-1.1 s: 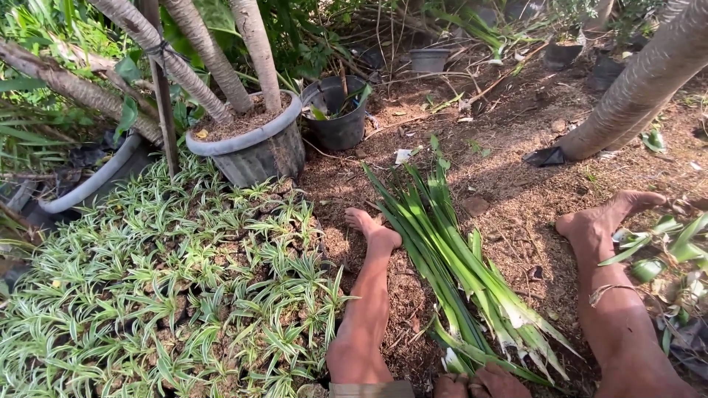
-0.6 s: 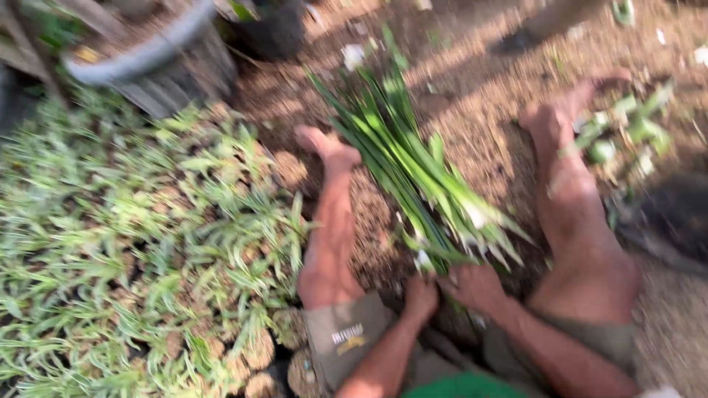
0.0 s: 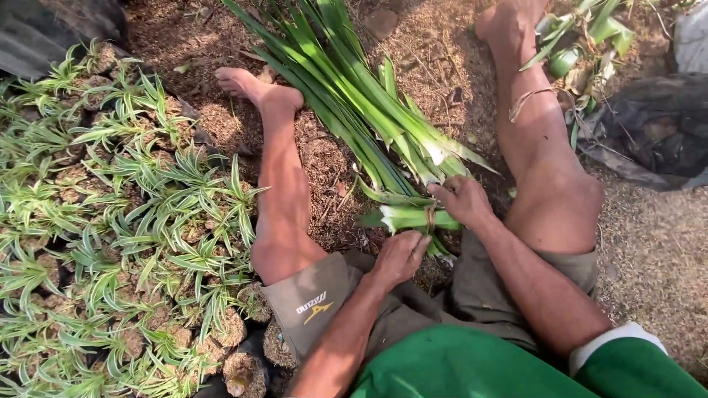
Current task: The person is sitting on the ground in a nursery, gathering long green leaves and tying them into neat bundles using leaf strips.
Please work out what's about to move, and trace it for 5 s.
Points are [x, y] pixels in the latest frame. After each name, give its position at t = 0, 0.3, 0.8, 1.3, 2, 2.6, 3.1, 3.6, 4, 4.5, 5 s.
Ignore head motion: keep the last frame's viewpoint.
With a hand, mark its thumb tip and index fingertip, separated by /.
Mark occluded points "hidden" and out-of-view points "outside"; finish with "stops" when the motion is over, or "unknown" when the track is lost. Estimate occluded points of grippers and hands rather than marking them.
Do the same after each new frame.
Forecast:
short folded leaf bundle with brown tie: [418, 219] [416, 206] [395, 215] [387, 209] [399, 216] [394, 214] [394, 217] [394, 223] [396, 226] [436, 174] [479, 138]
left hand: [426, 236]/[419, 251] [411, 228]/[418, 241] [367, 216]/[374, 217] [368, 217]/[378, 214] [398, 233]/[398, 228] [395, 227]/[393, 227] [387, 218]/[390, 224] [375, 225]/[386, 233] [372, 229]/[378, 237] [364, 219]/[393, 212] [385, 221]/[386, 216]
right hand: [432, 188]/[451, 201] [431, 180]/[450, 198] [420, 224]/[427, 222] [429, 227]/[430, 222] [401, 210]/[404, 224] [408, 235]/[393, 202] [407, 225]/[402, 217] [419, 217]/[422, 215] [421, 226]/[422, 214] [464, 202]/[450, 176] [532, 128]/[534, 113]

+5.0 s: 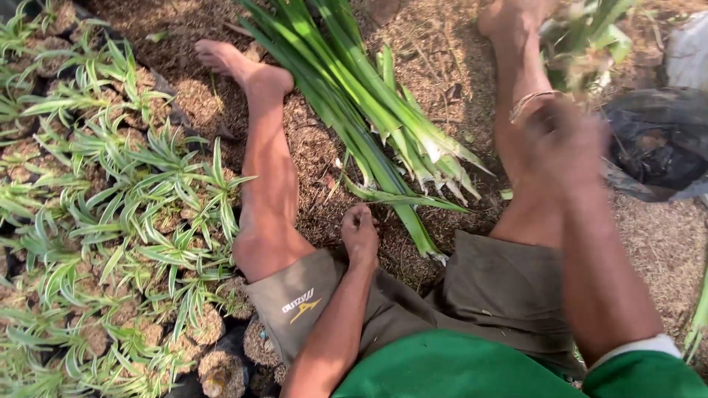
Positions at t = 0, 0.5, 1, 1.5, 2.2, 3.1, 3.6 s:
short folded leaf bundle with brown tie: [484, 140] [595, 74] stops
short narrow green leaf strip: [404, 199] [387, 199] [334, 214] [348, 214] [342, 225] [304, 213] [304, 213]
long green leaf stalk: [360, 144] [360, 144] [348, 136] [346, 124] [516, 148] [428, 256] [379, 215]
left hand: [367, 214]/[367, 208] [381, 215]/[389, 223] [326, 195]/[337, 179] [396, 212]/[389, 190] [395, 219]/[395, 214] [340, 199]/[333, 182] [361, 185]/[376, 192]
right hand: [529, 125]/[533, 109] [429, 207]/[435, 201] [412, 242]/[432, 234] [404, 246]/[411, 247] [443, 189]/[432, 183] [379, 222]/[381, 231] [383, 245]/[397, 213]

